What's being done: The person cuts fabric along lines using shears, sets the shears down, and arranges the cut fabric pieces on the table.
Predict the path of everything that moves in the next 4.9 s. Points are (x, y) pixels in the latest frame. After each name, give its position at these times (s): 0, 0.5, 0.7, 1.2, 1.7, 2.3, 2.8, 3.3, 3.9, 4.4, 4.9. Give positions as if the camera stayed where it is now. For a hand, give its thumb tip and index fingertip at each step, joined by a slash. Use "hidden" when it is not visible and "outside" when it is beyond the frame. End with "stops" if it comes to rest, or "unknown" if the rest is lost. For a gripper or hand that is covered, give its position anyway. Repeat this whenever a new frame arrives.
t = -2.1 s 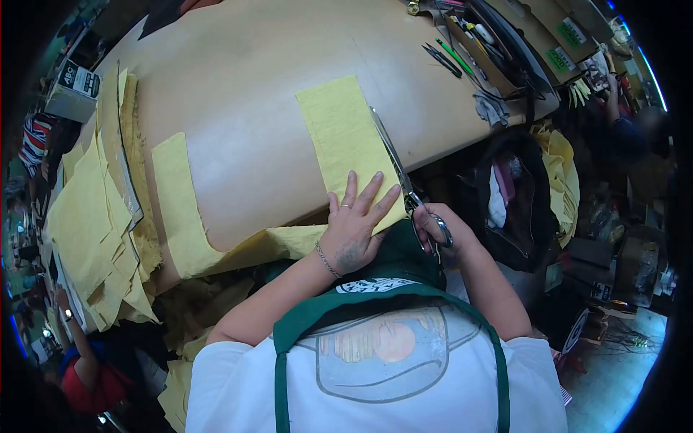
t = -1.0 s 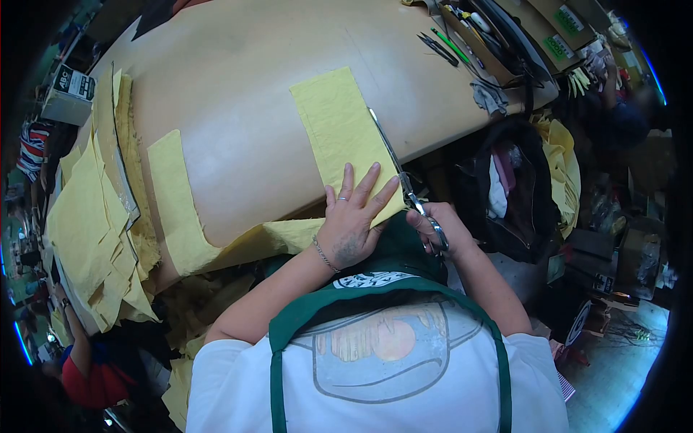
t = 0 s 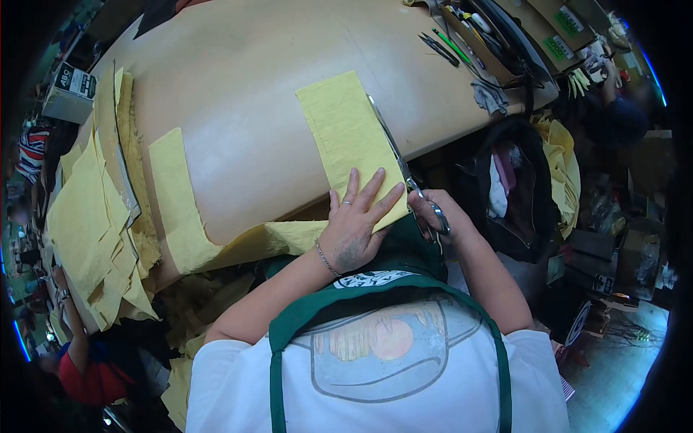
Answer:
large metal shears: (408, 178) (409, 180) (410, 181) (405, 164) (408, 168) (405, 152) (404, 147) (408, 147) (430, 98) (347, 85) (395, 42)
U-shaped yellow fabric piece: (269, 237) (269, 238) (268, 239) (267, 241) (267, 243) (266, 243) (266, 243) (266, 244) (267, 243) (245, 251) (222, 195)
left hand: (373, 229)/(402, 188) (375, 230)/(402, 191) (375, 232)/(402, 192) (377, 243)/(406, 204) (379, 245)/(410, 206) unknown
right hand: (410, 195)/(415, 219) (405, 197)/(417, 222) (410, 197)/(418, 223) (409, 182)/(412, 209) (406, 185)/(414, 213) (397, 169)/(413, 200) (404, 162)/(414, 198) (402, 168)/(415, 192) (408, 143)/(433, 144) (372, 110)/(372, 98) (405, 69)/(414, 67)

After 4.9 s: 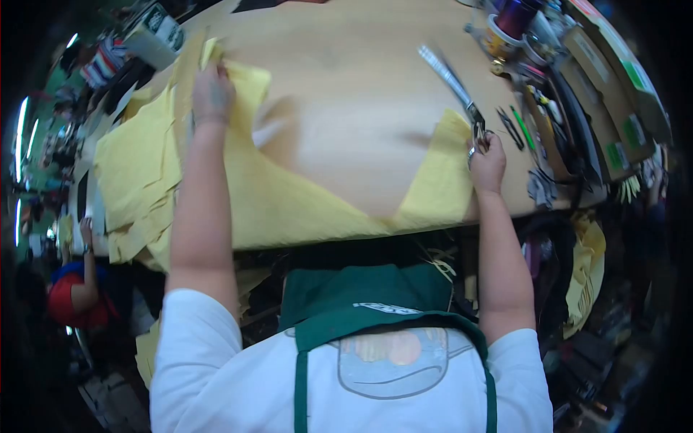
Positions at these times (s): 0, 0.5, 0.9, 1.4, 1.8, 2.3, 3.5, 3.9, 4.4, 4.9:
large metal shears: (473, 111) (493, 111) (483, 120) (488, 280) (461, 272) (460, 239) (465, 229) (466, 220) stops
U-shaped yellow fabric piece: (276, 200) (328, 93) (308, 96) (291, 112) (299, 106) hidden (299, 106) (297, 106) (294, 105) (291, 105)
left hand: (223, 67)/(221, 68) (257, 81)/(235, 72) (232, 115)/(223, 108) (414, 207)/(427, 172) (427, 196)/(433, 169) unknown
right hand: (474, 141)/(482, 141) (483, 141)/(489, 140) (477, 155)/(487, 154) (476, 305)/(468, 308) (454, 301)/(444, 310) (453, 261)/(442, 275) (459, 250)/(452, 273) (459, 238)/(459, 263) (460, 229)/(457, 259) (458, 233)/(454, 255)

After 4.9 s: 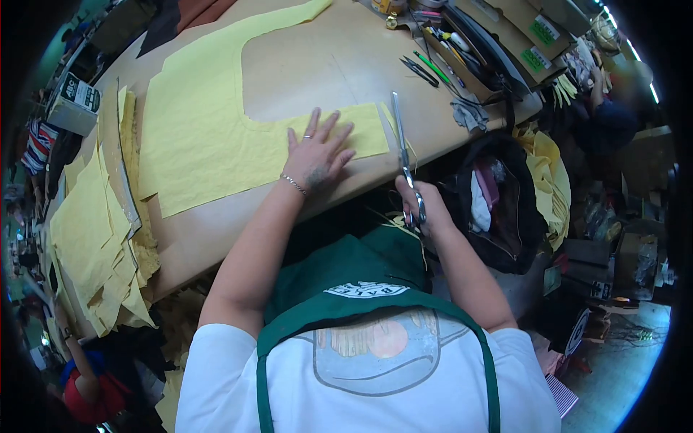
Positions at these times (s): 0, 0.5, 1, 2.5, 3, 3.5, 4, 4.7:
large metal shears: (405, 162) (424, 225) (391, 226) (362, 252) (362, 245) (344, 239) (343, 238) (350, 242)
U-shaped yellow fabric piece: (202, 119) (215, 107) (216, 74) (193, 109) (199, 121) (200, 123) stops
left hand: (348, 151)/(344, 123) (275, 127)/(245, 109) (231, 120)/(231, 93) (260, 221)/(259, 207) (282, 227)/(285, 208) (289, 227)/(292, 209) unknown
right hand: (396, 179)/(402, 203) (418, 257)/(424, 261) (384, 271)/(405, 266) (380, 291)/(391, 281) (378, 281)/(391, 277) (356, 276)/(377, 273) (354, 273)/(374, 271) (357, 276)/(383, 276)

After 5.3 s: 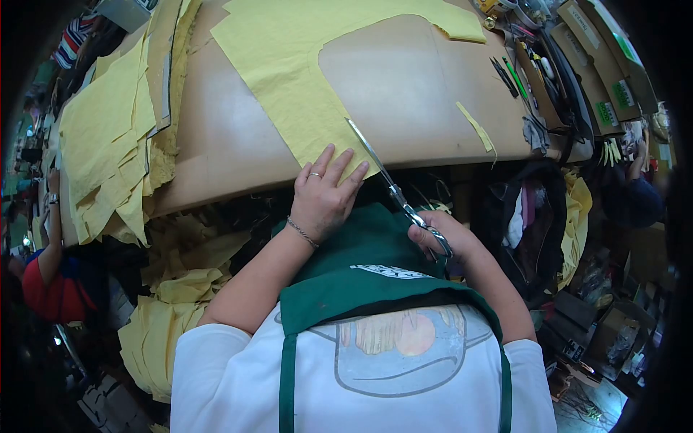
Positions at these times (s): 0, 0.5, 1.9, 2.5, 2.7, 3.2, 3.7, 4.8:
large metal shears: (397, 195) (399, 200) (397, 189) (389, 175) (389, 176) (390, 175) (377, 161) (385, 169)
U-shaped yellow fabric piece: (289, 38) (289, 41) (292, 44) (297, 47) (297, 48) (297, 49) (299, 53) (303, 53)
right hand: (404, 232)/(415, 240) (402, 236)/(418, 247) (396, 224)/(415, 235) (391, 205)/(409, 221) (392, 207)/(411, 222) (392, 207)/(411, 223) (388, 188)/(404, 208) (390, 196)/(405, 216)

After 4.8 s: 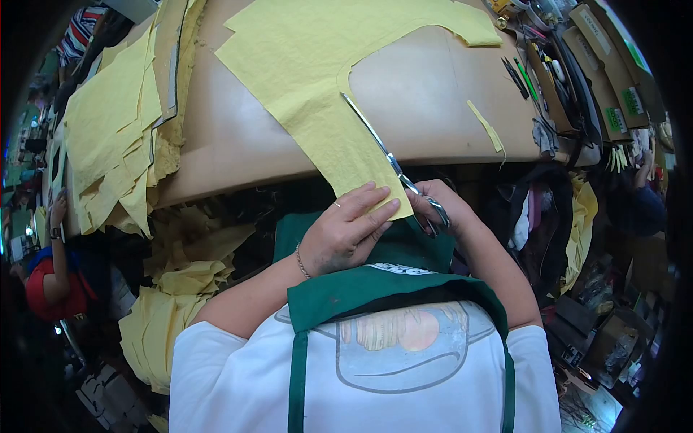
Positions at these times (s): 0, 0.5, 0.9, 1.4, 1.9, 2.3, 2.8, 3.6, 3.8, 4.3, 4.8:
large metal shears: (394, 166) (390, 157) (392, 161) (402, 172) (411, 182) (413, 190) (399, 187) (396, 185) (390, 173) stops
U-shaped yellow fabric piece: (314, 45) (322, 48) (325, 51) (332, 56) (346, 59) (341, 53) (283, 75) (276, 76) (281, 75) (282, 78) (284, 80)
left hand: (382, 223)/(399, 205) (388, 238)/(407, 220) (386, 241)/(406, 222) (392, 252)/(414, 231) (378, 245)/(402, 221) (257, 40)/(237, 25) (209, 109)/(195, 91) (351, 151)/(341, 143) (352, 154)/(342, 147) (354, 158)/(346, 150) (354, 158)/(351, 139)
right hand: (399, 194)/(413, 214) (401, 178)/(408, 206) (396, 188)/(406, 210) (401, 203)/(413, 222) (408, 215)/(419, 231) (407, 220)/(419, 236) (402, 226)/(421, 235) (412, 222)/(422, 232) (408, 205)/(416, 219) (408, 200)/(418, 213) (403, 202)/(415, 215)

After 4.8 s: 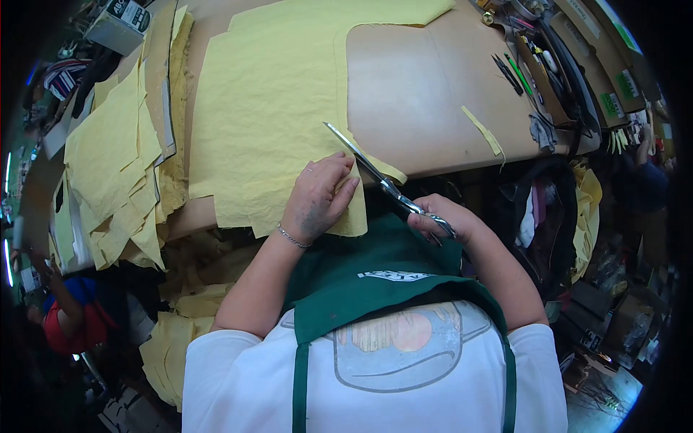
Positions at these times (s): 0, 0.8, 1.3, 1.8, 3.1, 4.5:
large metal shears: (390, 187) (420, 194) (429, 196) (428, 195) (419, 178) (391, 201)
U-shaped yellow fabric piece: (277, 111) (303, 104) (311, 101) (310, 101) (307, 102) (256, 120)
left hand: (354, 182)/(349, 164) (374, 161)/(379, 152) (381, 154)/(390, 146) (381, 155)/(388, 149) (380, 160)/(389, 152) (306, 220)/(289, 183)
right hand: (405, 221)/(419, 229) (428, 230)/(437, 238) (432, 233)/(440, 241) (434, 229)/(440, 242) (416, 209)/(428, 227) (395, 238)/(414, 244)

